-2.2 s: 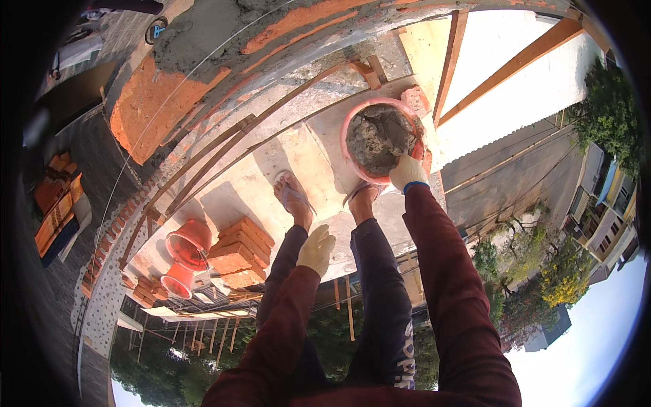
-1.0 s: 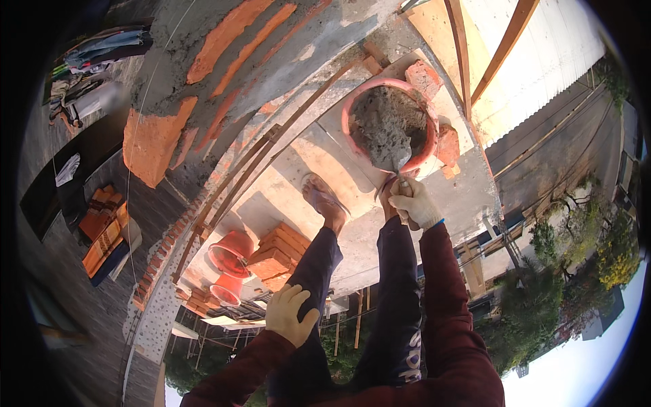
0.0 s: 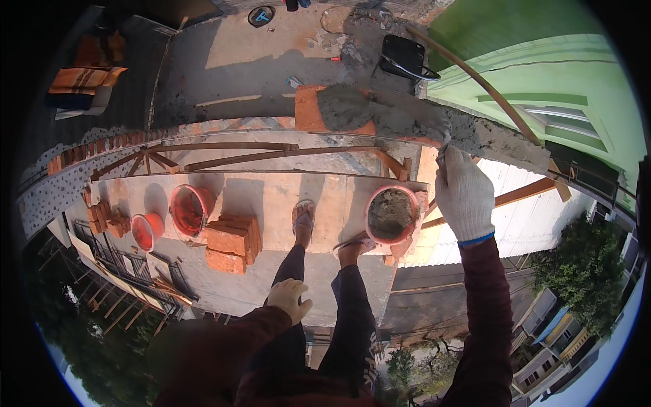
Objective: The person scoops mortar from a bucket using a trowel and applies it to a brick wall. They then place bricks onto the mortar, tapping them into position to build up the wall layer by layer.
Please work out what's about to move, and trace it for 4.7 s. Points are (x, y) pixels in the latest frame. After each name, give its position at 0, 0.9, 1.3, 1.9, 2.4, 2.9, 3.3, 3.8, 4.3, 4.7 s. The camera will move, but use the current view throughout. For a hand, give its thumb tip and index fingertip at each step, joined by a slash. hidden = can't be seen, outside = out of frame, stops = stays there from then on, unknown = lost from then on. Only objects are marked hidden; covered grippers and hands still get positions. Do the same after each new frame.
steel trowel with wooden handle: (446, 140) (378, 160) (405, 154) (412, 223) (387, 217) (376, 228) (376, 231) (428, 197) (408, 120) (383, 196)
left hand: (309, 303)/(306, 289) (308, 303)/(305, 292) (307, 303)/(304, 291) (321, 270)/(317, 255) (369, 195)/(364, 193) (361, 218)/(358, 218) (344, 215)/(343, 211) (301, 311)/(298, 293) (312, 314)/(306, 300) (312, 307)/(307, 297)
right hand: (441, 172)/(448, 165) (383, 206)/(394, 200) (409, 191)/(414, 193) (415, 250)/(420, 247) (383, 241)/(386, 238) (365, 239)/(366, 239) (367, 260)/(367, 256) (450, 258)/(445, 242) (411, 158)/(415, 147) (393, 230)/(383, 238)

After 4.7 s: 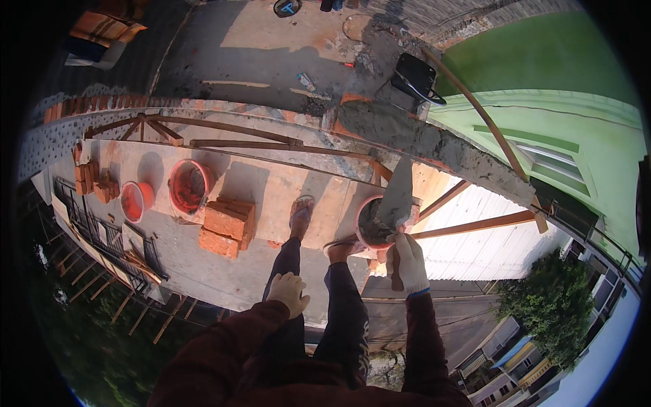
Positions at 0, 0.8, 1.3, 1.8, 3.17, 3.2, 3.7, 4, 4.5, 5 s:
steel trowel with wooden handle: (397, 203) (372, 157) (349, 152) (314, 162) (422, 198) (420, 186) (415, 113) (485, 154) (399, 228) (375, 224)
left hand: (308, 298)/(303, 289) (303, 296)/(300, 287) (303, 295)/(301, 286) (303, 293)/(300, 285) (302, 296)/(300, 289) (301, 297)/(298, 290) (304, 293)/(302, 288) (304, 293)/(302, 288) (292, 293)/(292, 287) (286, 295)/(287, 287)
right hand: (402, 234)/(391, 240) (370, 195)/(363, 202) (345, 189)/(349, 192) (301, 213)/(314, 202) (432, 235)/(436, 232) (435, 226)/(437, 223) (434, 109)/(451, 122) (506, 162)/(511, 175) (406, 251)/(407, 252) (364, 239)/(365, 238)

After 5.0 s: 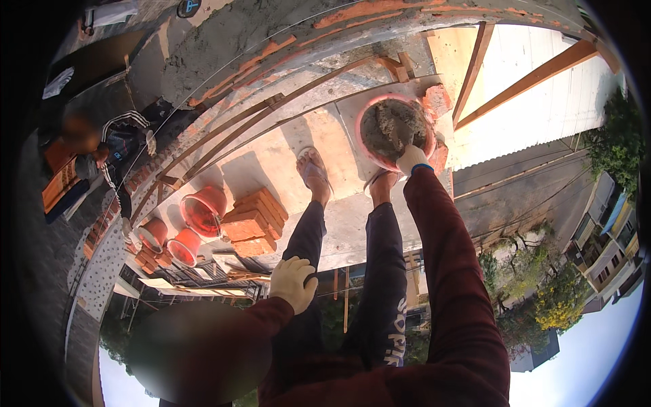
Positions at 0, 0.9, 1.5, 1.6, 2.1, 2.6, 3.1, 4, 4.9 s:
steel trowel with wooden handle: (404, 132) (477, 62) (494, 129) (431, 133) (336, 56) (437, 49) (322, 79) (434, 141) (391, 177)
left hand: (314, 281)/(312, 271) (326, 272)/(322, 265) (332, 271)/(329, 264) (332, 270)/(329, 263) (328, 271)/(326, 265) (326, 271)/(324, 265) (324, 272)/(323, 268) (257, 242)/(256, 261) (241, 201)/(246, 207)
right hand: (399, 157)/(402, 154) (505, 163)/(514, 142) (497, 202)/(493, 193) (460, 198)/(452, 198) (357, 122)/(372, 114) (446, 104)/(453, 112) (352, 135)/(361, 123) (445, 181)/(453, 172) (384, 214)/(387, 218)

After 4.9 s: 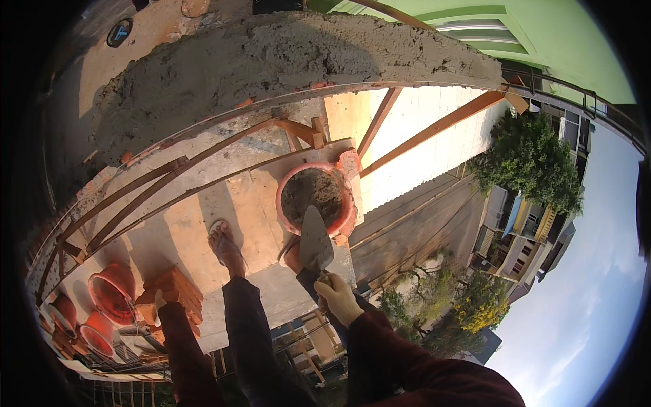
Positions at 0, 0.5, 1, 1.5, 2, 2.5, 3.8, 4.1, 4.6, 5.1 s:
steel trowel with wooden handle: (315, 246) (317, 243) (373, 242) (352, 242) (346, 218) (325, 202) (532, 125) (518, 85) (496, 114) (500, 94)
orange clay brick: (159, 301) (195, 323) (393, 301) (362, 275) (305, 288) (277, 277) (278, 347) (277, 367) (329, 383) (342, 387)
left hand: (152, 282)/(157, 288) (178, 333)/(187, 305) (306, 303)/(304, 264) (307, 314)/(280, 250) (269, 316)/(256, 275) (260, 307)/(248, 270) (230, 350)/(221, 302) (230, 365)/(214, 314) (257, 380)/(240, 326) (267, 387)/(250, 337)
right hand: (316, 283)/(319, 286) (299, 291)/(297, 276) (345, 292)/(331, 259) (321, 290)/(326, 284) (348, 260)/(353, 251) (326, 224)/(329, 219) (515, 169)/(504, 140) (508, 115)/(502, 90) (495, 142)/(478, 146) (500, 113)/(491, 124)

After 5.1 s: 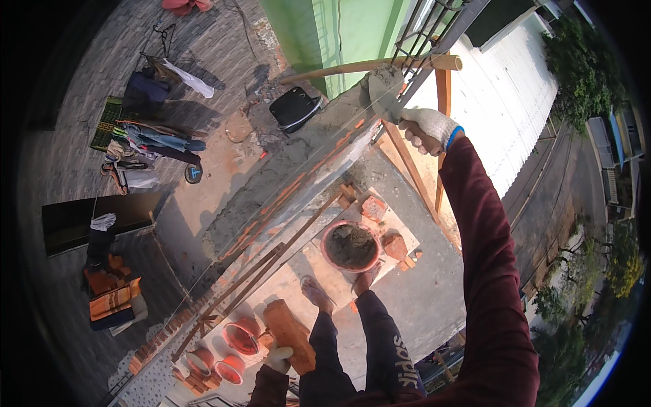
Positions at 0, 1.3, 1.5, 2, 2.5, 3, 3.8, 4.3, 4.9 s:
steel trowel with wooden handle: (387, 100) (358, 277) (353, 273) (348, 272) (347, 271) (383, 248) (406, 67) (412, 67) (411, 117)
orange clay brick: (290, 336) (353, 76) (363, 70) (372, 79) (369, 79) (371, 79) (371, 83) (380, 82) (375, 78)
left hand: (288, 351)/(292, 329) (365, 90)/(350, 51) (375, 86)/(361, 46) (383, 92)/(371, 54) (381, 92)/(368, 54) (371, 90)/(352, 57) (377, 93)/(356, 56) (373, 97)/(364, 64) (372, 96)/(371, 78)
right hand: (400, 113)/(401, 128) (345, 300)/(339, 304) (341, 296)/(335, 298) (336, 295)/(333, 297) (336, 294)/(333, 297) (365, 287)/(375, 276) (405, 95)/(411, 86) (412, 96)/(418, 92) (430, 140)/(412, 139)

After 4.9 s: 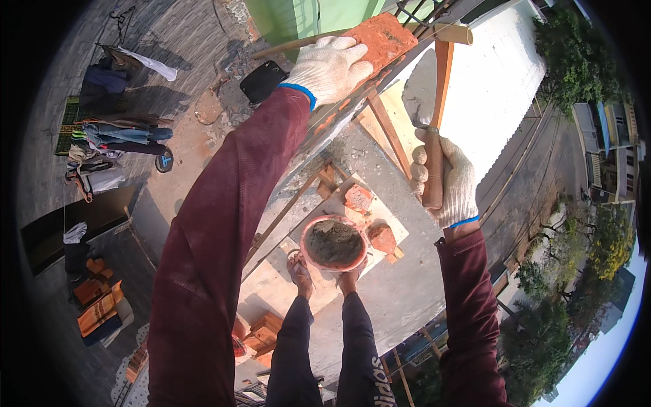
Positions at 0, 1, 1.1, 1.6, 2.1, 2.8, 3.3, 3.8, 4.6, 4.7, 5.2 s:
steel trowel with wooden handle: (423, 100) outside (379, 11) (314, 54) (349, 235) (350, 257) (337, 270) (279, 186) (343, 155) (328, 153) (300, 176)
orange clay brick: (374, 46) (377, 47) (375, 50) (378, 59) stops
red plastic bucket of mortar: (334, 243) (334, 243) (334, 243) (334, 243) (334, 243) (342, 245) (318, 267) stops
left hand: (369, 69)/(368, 46) (420, 80)/(382, 59) (419, 80)/(380, 57) (436, 187)/(419, 153) (307, 257)/(306, 256) (332, 249)/(328, 243) (293, 250)/(297, 251) (321, 360)/(312, 343) (326, 352)/(316, 343) (326, 353)/(317, 345) (331, 348)/(321, 339)
right hand: (447, 132)/(423, 128) (428, 10)/(427, 6) (407, 11)/(408, 9) (408, 100)/(399, 78) (367, 250)/(369, 246) (356, 279)/(355, 275) (357, 304)/(348, 294) (316, 252)/(281, 230) (366, 195)/(357, 207) (355, 195)/(349, 208) (318, 218)/(317, 219)

